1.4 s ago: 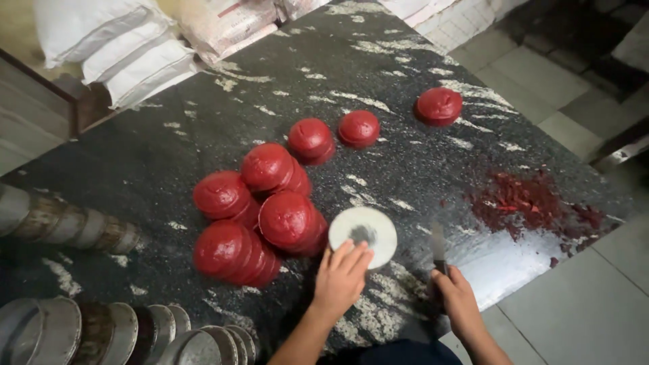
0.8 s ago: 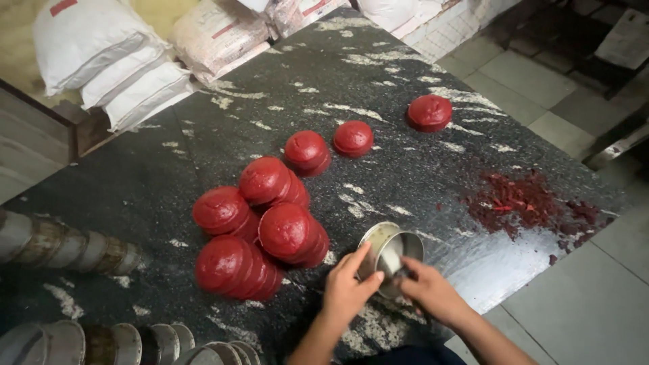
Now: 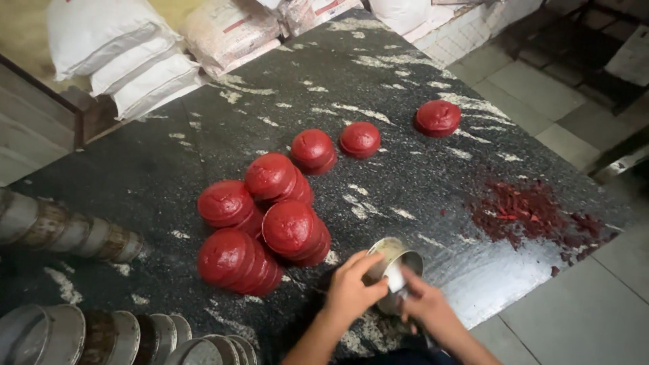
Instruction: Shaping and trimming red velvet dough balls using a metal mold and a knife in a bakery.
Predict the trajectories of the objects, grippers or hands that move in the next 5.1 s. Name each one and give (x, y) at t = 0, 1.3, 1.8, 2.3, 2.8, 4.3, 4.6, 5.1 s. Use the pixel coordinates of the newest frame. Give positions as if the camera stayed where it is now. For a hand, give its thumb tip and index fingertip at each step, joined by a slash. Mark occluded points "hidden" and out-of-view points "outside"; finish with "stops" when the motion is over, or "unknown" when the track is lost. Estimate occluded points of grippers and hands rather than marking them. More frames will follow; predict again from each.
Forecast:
black-handled knife: (402, 290) (411, 282) (435, 305) (402, 283) (391, 300) (434, 272) (409, 272) (403, 268)
round metal cake tin: (393, 270) (382, 263) (368, 259) (399, 264) (390, 280) (378, 244) (375, 235) (377, 237)
left hand: (382, 279)/(375, 250) (377, 257)/(373, 234) (373, 291)/(379, 261) (382, 279)/(374, 246) (382, 278)/(379, 249) (372, 262)/(361, 234) (368, 262)/(352, 226) (368, 260)/(353, 228)
right hand: (403, 301)/(398, 269) (417, 299)/(405, 264) (436, 303)/(435, 308) (406, 285)/(398, 268) (397, 300)/(390, 281) (426, 287)/(438, 263) (414, 297)/(415, 268) (403, 294)/(398, 259)

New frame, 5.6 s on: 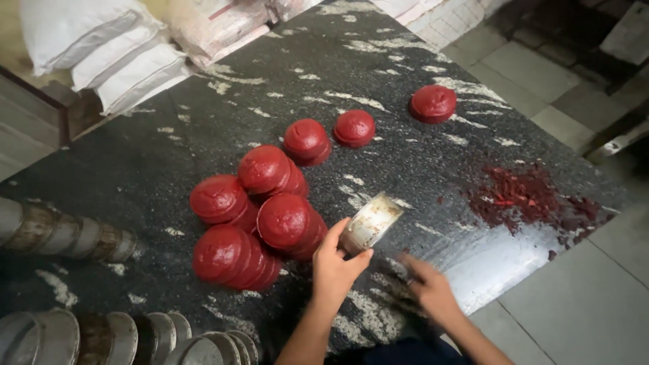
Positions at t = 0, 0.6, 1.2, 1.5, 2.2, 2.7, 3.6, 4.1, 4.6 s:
black-handled knife: (410, 275) (459, 275) (435, 247) (438, 265) (425, 281) (514, 316) hidden hidden hidden
round metal cake tin: (371, 224) (367, 255) (364, 303) (364, 268) (370, 254) (318, 267) (227, 361) outside outside
left hand: (369, 251)/(350, 220) (339, 243)/(346, 224) (354, 210)/(378, 214) (361, 226)/(375, 224) (347, 257)/(358, 256) (273, 286)/(277, 273) outside outside outside
right hand: (414, 291)/(401, 259) (451, 290)/(452, 274) (439, 260)/(437, 275) (447, 269)/(432, 283) (434, 285)/(423, 302) (521, 319)/(502, 328) unknown

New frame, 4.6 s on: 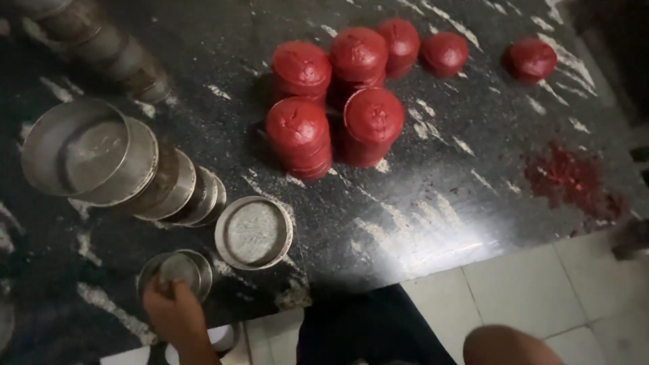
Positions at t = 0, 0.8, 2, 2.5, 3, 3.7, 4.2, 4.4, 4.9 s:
black-handled knife: hidden (490, 214) hidden hidden hidden (437, 227) (523, 193) (401, 233) (444, 189)
round metal cake tin: (170, 279) (179, 277) (197, 304) stops
round metal cake tin: (253, 233) (253, 233) (253, 233) (253, 233) (253, 233) (227, 276) (280, 237) (296, 225) hidden
left hand: (179, 280)/(163, 274) (196, 274)/(183, 267) (227, 247)/(228, 240) (357, 210)/(352, 191) (293, 246)/(276, 230) (249, 270)/(234, 258) (238, 267)/(237, 269) (233, 253)/(223, 249) unknown
right hand: (640, 287)/(635, 251) (470, 234)/(480, 225) (554, 207)/(563, 219) (464, 273)/(478, 247) (508, 240)/(521, 246) (433, 239)/(435, 225) (506, 214)/(513, 198) (420, 249)/(412, 225) (454, 198)/(457, 176)

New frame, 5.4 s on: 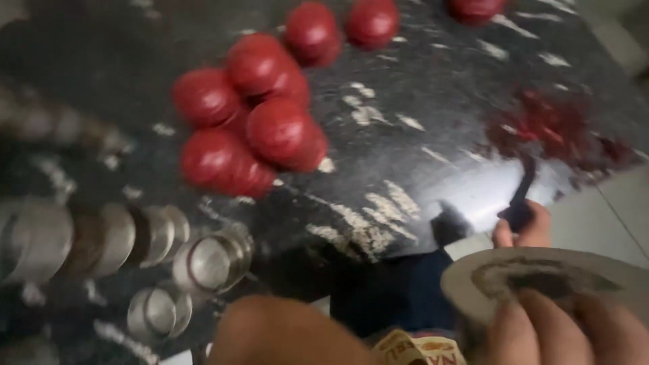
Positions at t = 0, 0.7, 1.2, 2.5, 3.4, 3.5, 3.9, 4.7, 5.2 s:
black-handled knife: (520, 201) (409, 222) hidden (395, 219) (394, 226) (382, 241) (399, 234) (376, 229) (379, 223)
right hand: (481, 221)/(495, 201) (413, 231)/(419, 227) (374, 230)/(385, 226) (372, 219)/(378, 227) (371, 216)/(378, 229) (364, 229)/(368, 236) (372, 226)/(377, 232) (380, 236)/(385, 233) (377, 229)/(386, 220)

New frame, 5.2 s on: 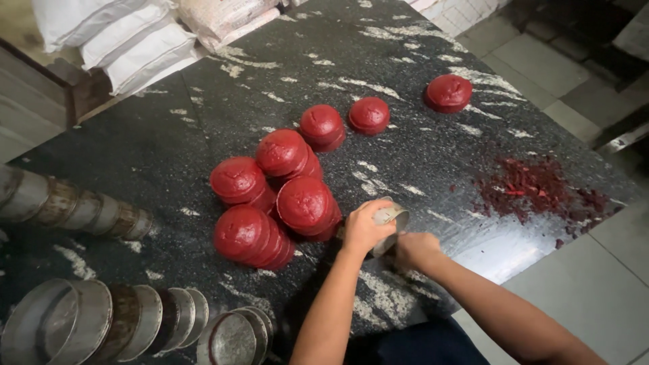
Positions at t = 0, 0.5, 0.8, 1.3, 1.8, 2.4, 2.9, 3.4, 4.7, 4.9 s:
black-handled knife: (396, 248) (388, 254) (384, 256) (388, 258) (388, 265) (380, 266) (407, 261) (410, 263) (393, 259) (398, 260)
left hand: (393, 223)/(390, 203) (393, 223)/(389, 204) (390, 224)/(387, 204) (389, 230)/(385, 209) (383, 230)/(378, 207) (386, 232)/(377, 215) (392, 228)/(382, 213) (391, 227)/(378, 212) (394, 229)/(385, 212) (393, 228)/(385, 211)
right hand: (393, 254)/(402, 245) (394, 260)/(402, 251) (387, 257)/(392, 261) (394, 262)/(396, 272) (392, 266)/(398, 282) (389, 268)/(394, 272) (391, 255)/(392, 266) (392, 254)/(393, 267) (389, 264)/(391, 266) (393, 261)/(400, 262)

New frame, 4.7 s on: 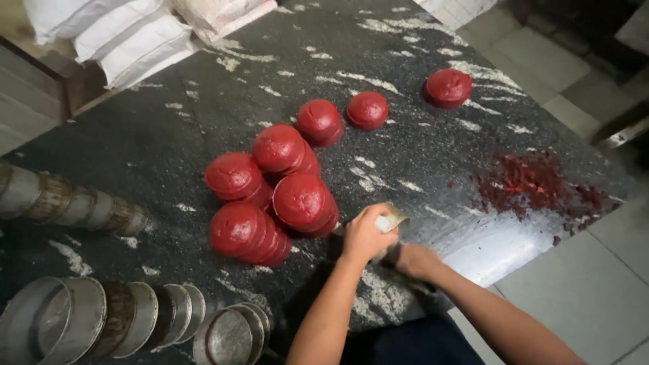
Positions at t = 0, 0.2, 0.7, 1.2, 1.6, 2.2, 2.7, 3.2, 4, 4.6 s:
black-handled knife: (393, 257) (398, 258) (401, 265) (388, 254) (397, 241) (395, 251) (388, 254) (397, 256) (411, 243) (398, 234)
left hand: (395, 227)/(386, 209) (394, 227)/(386, 209) (394, 227)/(385, 208) (389, 228)/(380, 207) (386, 234)/(373, 213) (393, 223)/(386, 203) (393, 222)/(386, 202) (392, 227)/(386, 206) (387, 225)/(380, 205) (386, 227)/(379, 202)
right hand: (389, 262)/(391, 263) (393, 259)/(400, 260) (388, 257)/(391, 267) (387, 248)/(393, 263) (395, 245)/(400, 245) (398, 262)/(404, 256) (396, 261)/(395, 259) (383, 241)/(390, 252) (391, 242)/(390, 248) (391, 252)/(395, 248)

